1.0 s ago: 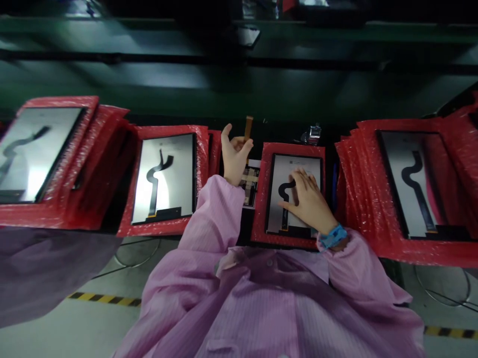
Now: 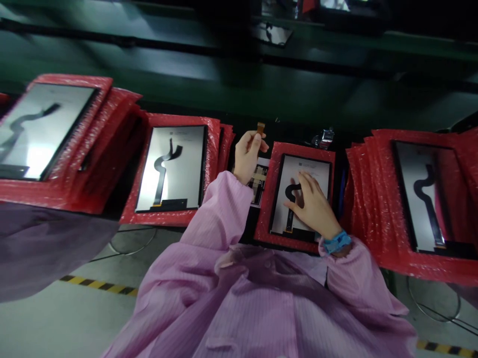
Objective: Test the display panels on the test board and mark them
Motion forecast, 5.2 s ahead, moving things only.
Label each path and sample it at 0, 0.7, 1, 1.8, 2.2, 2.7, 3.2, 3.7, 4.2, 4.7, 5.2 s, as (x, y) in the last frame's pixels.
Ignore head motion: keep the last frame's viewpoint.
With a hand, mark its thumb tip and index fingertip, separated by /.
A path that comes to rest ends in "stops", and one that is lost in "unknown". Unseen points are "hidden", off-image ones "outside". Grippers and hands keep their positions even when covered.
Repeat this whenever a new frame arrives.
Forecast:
orange ribbon cable: (260, 132) (257, 129) (266, 135) (279, 166) hidden hidden hidden hidden hidden (265, 169) (265, 169)
left hand: (260, 130)/(263, 138) (260, 132)/(260, 135) (265, 134)/(264, 145) (281, 165)/(281, 171) (278, 177)/(277, 182) (279, 177)/(277, 182) (279, 177)/(276, 182) (281, 179)/(278, 182) (281, 173)/(276, 173) (255, 201)/(258, 190) (257, 207)/(264, 197)
right hand: (286, 201)/(294, 172) (287, 199)/(294, 170) (291, 199)/(295, 175) (286, 185)/(283, 195) (285, 185)/(285, 192) (284, 183)/(284, 191) (284, 184)/(282, 190) (285, 186)/(283, 191) (284, 185)/(282, 189) (288, 182)/(282, 176) (302, 191)/(302, 183)

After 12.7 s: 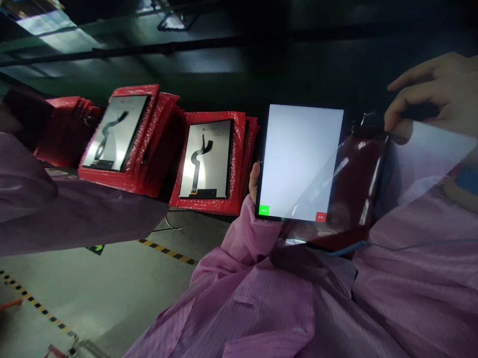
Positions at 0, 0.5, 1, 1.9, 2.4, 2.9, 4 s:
display panel with black flex cable: (300, 163) (301, 164) (323, 169) (323, 176) (352, 187) (326, 183) (329, 183)
clear protective film: (340, 189) (308, 166) hidden hidden hidden hidden hidden
left hand: (281, 168)/(283, 155) (267, 167)/(278, 159) (337, 174)/(345, 143) (276, 193)/(282, 184) (293, 209)/(300, 189) (292, 208)/(301, 190) (297, 165)/(293, 172)
right hand: (391, 121)/(387, 131) (339, 119)/(339, 111) (324, 114)/(332, 95) (336, 120)/(341, 97) (392, 143)/(414, 111) (367, 156)/(371, 143) (303, 172)/(300, 175)

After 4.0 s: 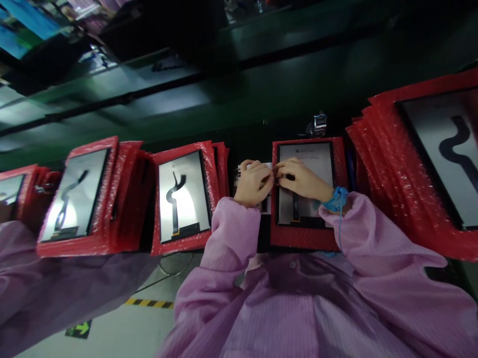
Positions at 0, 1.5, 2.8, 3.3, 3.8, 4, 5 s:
display panel with black flex cable: (305, 184) (305, 186) hidden (177, 189) stops
red bubble-wrap sleeve: (307, 193) (305, 195) hidden (179, 195) (181, 200) stops
display panel with black flex cable: (452, 159) (452, 159) (452, 159) (452, 159) (452, 159) (452, 159) (371, 198)
red bubble-wrap sleeve: (444, 167) (444, 167) (444, 167) (444, 167) (444, 167) (444, 167) (364, 199)
left hand: (271, 175)/(270, 183) (295, 224)/(297, 200) unknown
right hand: (279, 181)/(277, 184) (327, 142)/(319, 142) (315, 142)/(317, 119) (311, 132)/(314, 110) (319, 157)/(329, 127) (358, 211)/(366, 188) (372, 280)/(359, 273)

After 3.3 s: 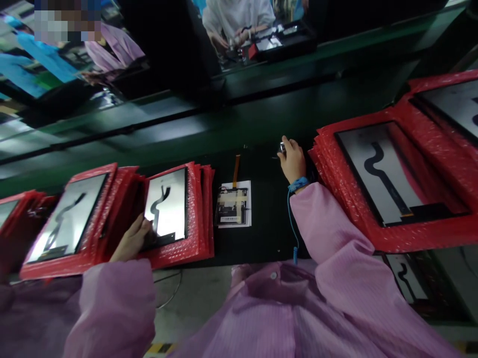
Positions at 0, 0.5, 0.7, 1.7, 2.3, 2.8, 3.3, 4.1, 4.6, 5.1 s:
display panel with black flex cable: (396, 172) (396, 172) (396, 172) (327, 207) (285, 203) stops
red bubble-wrap sleeve: (396, 179) (396, 179) (396, 179) (323, 208) (283, 206) stops
blue marker pen: (313, 184) (313, 184) (313, 184) (313, 184) (313, 173) (306, 242) (330, 246) (311, 234) (349, 258) (411, 233)
small blue pen cap: hidden hidden hidden hidden hidden (284, 254) (267, 233) (273, 239) (272, 262) (273, 263)
right hand: (281, 155)/(281, 138) (283, 175)/(287, 152) (310, 217)/(310, 198) (318, 274)/(304, 267) (314, 188)/(318, 177) (286, 249)/(287, 253) (305, 231)/(311, 235) (293, 223)/(303, 237) (318, 238)/(321, 246) unknown

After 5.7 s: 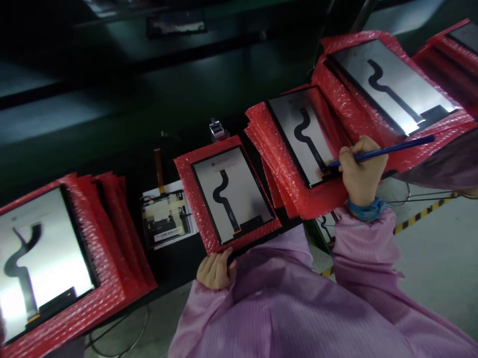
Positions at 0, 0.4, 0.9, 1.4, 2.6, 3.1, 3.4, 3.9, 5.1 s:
orange ribbon cable: (159, 169) (159, 169) (159, 169) (159, 169) (159, 169) (159, 169) (159, 169) (159, 169) (121, 171)
blue marker pen: (382, 152) (353, 211) (260, 232) (238, 241) (249, 175) (249, 175) (249, 175) hidden hidden
small blue pen cap: (231, 260) (235, 259) (247, 256) hidden hidden hidden hidden hidden hidden
left hand: (233, 260)/(233, 248) (235, 266)/(245, 254) (241, 265)/(255, 264) (224, 260)/(239, 271) (231, 229)/(235, 230) (229, 232)/(230, 231) (229, 232)/(232, 229) (229, 226)/(224, 220) (118, 169)/(138, 167)
right hand: (342, 149)/(350, 162) (316, 200)/(322, 213) (242, 236)/(252, 251) (221, 252)/(209, 262) (238, 218)/(225, 217) (243, 218)/(226, 219) (241, 216)/(225, 210) (211, 186)/(208, 171) (220, 206)/(207, 178)

